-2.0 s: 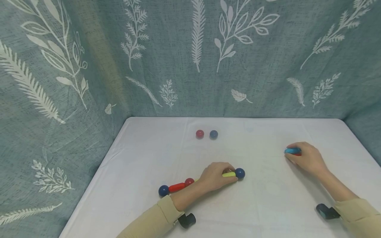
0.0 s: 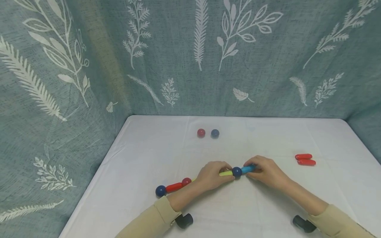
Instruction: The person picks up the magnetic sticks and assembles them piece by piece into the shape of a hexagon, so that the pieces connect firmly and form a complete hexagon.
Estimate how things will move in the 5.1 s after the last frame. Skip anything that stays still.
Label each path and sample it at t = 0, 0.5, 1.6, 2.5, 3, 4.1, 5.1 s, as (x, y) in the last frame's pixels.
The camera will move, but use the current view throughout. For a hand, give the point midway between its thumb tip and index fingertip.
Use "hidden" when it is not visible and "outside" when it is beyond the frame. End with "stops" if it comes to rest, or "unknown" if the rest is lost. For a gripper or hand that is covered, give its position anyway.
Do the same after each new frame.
magnetic stick and ball assembly: (226, 173) (223, 175) (184, 183) (183, 183) (183, 183) (184, 183) (214, 175)
light blue magnetic stick: (248, 169) (244, 171) (233, 173) stops
dark blue magnetic ball: (215, 134) (215, 134) (215, 134) (216, 135) (229, 145) (246, 168) (245, 168)
left hand: (225, 172) (224, 172) (224, 173) (223, 173) (223, 173) (224, 173) (213, 171)
right hand: (236, 169) (235, 171) (218, 142) (207, 134) (220, 144) (235, 167) (235, 167)

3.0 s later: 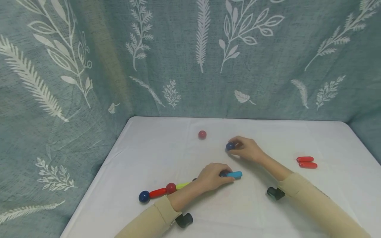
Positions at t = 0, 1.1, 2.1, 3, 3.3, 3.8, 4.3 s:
magnetic stick and ball assembly: (185, 185) (185, 185) (215, 177) (207, 166) (207, 161) stops
light blue magnetic stick: (235, 175) (234, 174) (235, 173) (242, 163) (242, 157) (243, 156) (241, 154)
dark blue magnetic ball: (230, 147) (247, 170) (247, 170) (255, 160) (254, 157) (255, 155) (253, 153)
left hand: (225, 175) (225, 175) (215, 173) (191, 175) (194, 166) (185, 198) (202, 200)
right hand: (221, 146) (236, 170) (236, 169) (236, 162) (236, 158) (238, 156) (235, 154)

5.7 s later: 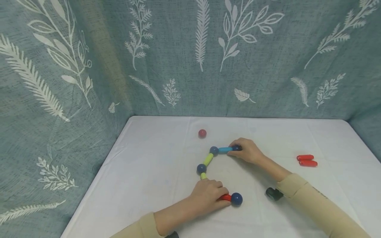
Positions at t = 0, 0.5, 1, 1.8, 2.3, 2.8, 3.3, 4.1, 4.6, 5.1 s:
magnetic stick and ball assembly: (201, 169) (202, 175) (203, 175) (203, 176) (202, 176) (202, 177) (201, 177) (199, 181) (197, 186) (194, 191)
light blue magnetic stick: (226, 150) (222, 152) (223, 153) (225, 151) (224, 151) (223, 151) (222, 151) (219, 153) (214, 156) hidden
dark blue magnetic ball: (237, 148) (233, 149) (233, 150) (233, 151) (233, 151) (231, 151) (230, 151) (227, 152) (221, 154) (213, 153)
red magnetic stick: (305, 157) (305, 157) (305, 157) (305, 157) (305, 157) (293, 151) (263, 153) (239, 154) (233, 155) (225, 154)
left hand: (220, 196) (227, 198) (220, 154) (224, 149) (223, 149) (222, 149) (221, 149) (218, 151) (215, 153) (213, 155)
right hand: (220, 149) (217, 151) (223, 150) (280, 149) (295, 154) (279, 151) (249, 152) (227, 153) (222, 154) (214, 154)

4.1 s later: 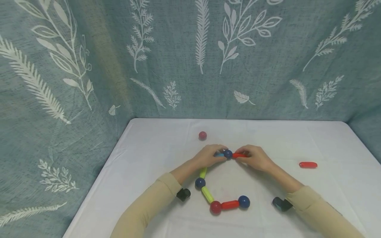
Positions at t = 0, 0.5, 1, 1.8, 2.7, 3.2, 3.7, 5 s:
magnetic stick and ball assembly: (200, 183) (198, 188) (195, 194) (192, 196) stops
dark blue magnetic ball: (228, 154) (222, 156) (213, 155) (208, 155) (208, 155) (209, 155) (209, 155) hidden
red magnetic stick: (239, 155) (233, 156) (226, 156) (220, 156) (220, 156) (220, 155) (221, 155) (226, 155)
red magnetic ball: (202, 136) (202, 136) (202, 136) (202, 136) (226, 143) (234, 153) (232, 154) (232, 156)
left hand: (218, 153) (215, 155) (213, 157) (208, 156) (208, 156) (209, 156) (209, 156) (222, 155)
right hand: (228, 155) (223, 156) (215, 156) (197, 135) (216, 144) (223, 152) (221, 153) (281, 158)

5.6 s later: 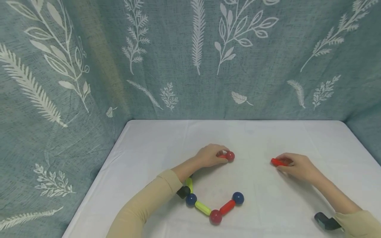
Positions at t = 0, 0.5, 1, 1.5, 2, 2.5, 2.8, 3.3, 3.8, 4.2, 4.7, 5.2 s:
magnetic stick and ball assembly: (191, 200) (192, 200) (192, 199) (192, 200) (193, 185) (200, 159) (198, 161) (198, 162) (201, 171) (206, 167) (208, 164) (205, 163)
light blue magnetic stick: hidden hidden hidden hidden (208, 158) (224, 145) (223, 147) (220, 149) (220, 150) (225, 148) stops
dark blue magnetic ball: hidden hidden hidden hidden (218, 154) (235, 146) (234, 149) (230, 153) (231, 153) (236, 147) stops
red magnetic stick: (223, 156) (223, 157) (223, 157) (226, 156) (230, 155) (244, 151) (243, 156) (237, 160) (237, 158) (240, 154) (244, 150) (245, 155)
red magnetic ball: (230, 157) (231, 157) (230, 157) (232, 157) (243, 153) hidden hidden hidden hidden hidden hidden hidden
red magnetic stick: (279, 163) (247, 163) (239, 163) (244, 166) (248, 168) (256, 168) (247, 173) (240, 179) (241, 178) (246, 174) stops
left hand: (220, 155) (220, 156) (220, 156) (224, 165) (228, 202) (219, 194) (222, 188) (224, 187) (201, 145) (204, 148) (206, 145) (202, 170)
right hand: (267, 163) (236, 163) (229, 163) (220, 155) (230, 155) (243, 163) (237, 171) (230, 178) (223, 154) (228, 148) (229, 148) (234, 155)

